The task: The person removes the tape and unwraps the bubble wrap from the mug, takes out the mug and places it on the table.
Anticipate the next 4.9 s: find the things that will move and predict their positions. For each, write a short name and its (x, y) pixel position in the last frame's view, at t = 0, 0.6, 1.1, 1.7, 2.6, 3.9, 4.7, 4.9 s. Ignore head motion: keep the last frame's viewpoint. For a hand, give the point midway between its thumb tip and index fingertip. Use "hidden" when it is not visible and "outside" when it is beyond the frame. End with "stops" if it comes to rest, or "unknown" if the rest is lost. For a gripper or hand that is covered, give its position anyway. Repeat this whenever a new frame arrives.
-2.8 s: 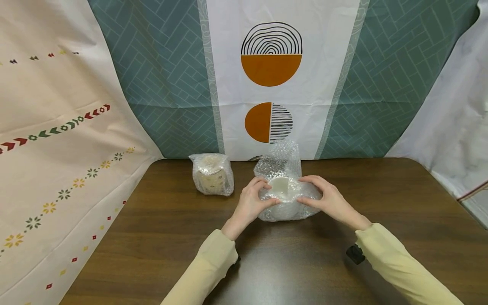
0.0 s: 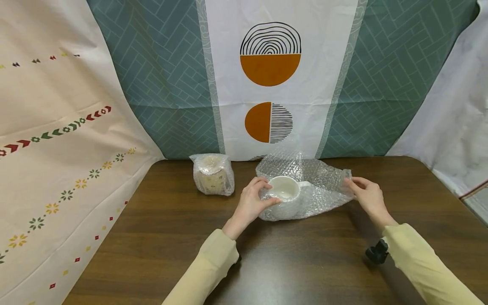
right hand: (347, 179) (349, 180) (358, 171) (336, 169) (297, 186) (291, 190) stops

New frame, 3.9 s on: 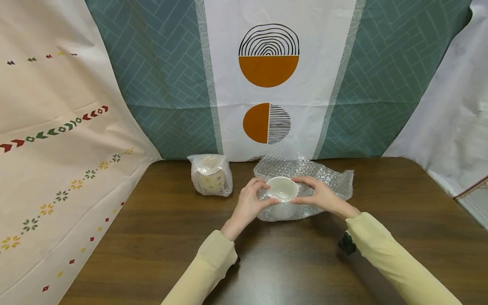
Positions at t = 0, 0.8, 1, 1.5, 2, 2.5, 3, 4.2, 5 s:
left hand: (272, 195) (272, 195) (272, 195) (272, 195) (263, 191) (247, 190) (228, 197) (223, 195) (250, 187)

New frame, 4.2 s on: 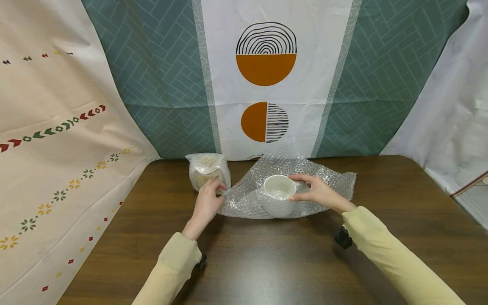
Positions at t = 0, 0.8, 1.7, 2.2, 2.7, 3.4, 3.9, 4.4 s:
left hand: (221, 194) (248, 186) (261, 180) (261, 182) (266, 180) stops
right hand: (288, 188) (287, 188) (287, 188) (287, 188) (287, 188) (286, 188) (286, 195) (291, 197)

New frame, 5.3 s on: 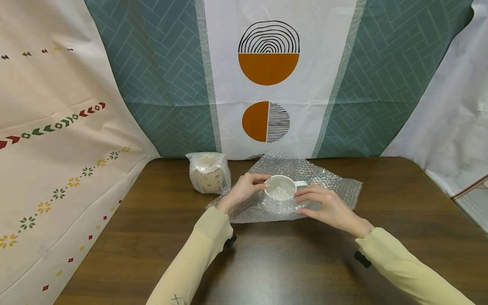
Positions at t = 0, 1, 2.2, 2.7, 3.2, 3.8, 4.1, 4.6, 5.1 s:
clear bubble wrap sheet: (286, 191) (286, 196) (285, 200) stops
left hand: (268, 181) (268, 181) (263, 181) (264, 187) (267, 190) (272, 189) (273, 190) stops
right hand: (295, 210) (293, 233) (292, 240) unknown

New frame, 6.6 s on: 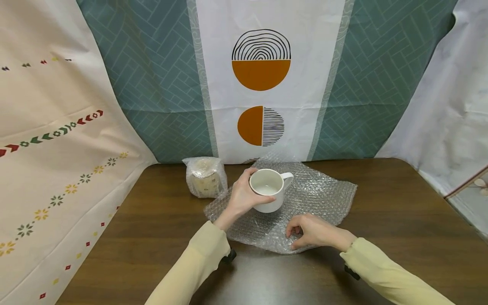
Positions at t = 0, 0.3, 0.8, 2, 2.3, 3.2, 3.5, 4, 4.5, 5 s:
white ceramic mug: (268, 190) (257, 186) (237, 179) (180, 176) (168, 178) (161, 194) (161, 196) stops
left hand: (264, 184) (254, 180) (233, 175) (172, 170) (161, 173) (153, 188) (154, 189) (154, 192) stops

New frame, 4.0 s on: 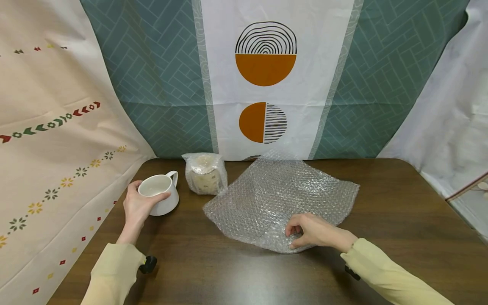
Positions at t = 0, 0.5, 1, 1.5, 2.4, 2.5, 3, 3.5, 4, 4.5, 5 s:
left hand: (152, 188) (151, 188) (153, 190) (149, 191) (155, 181) (158, 179) (174, 173) (191, 171) (210, 175) (229, 187) (248, 212)

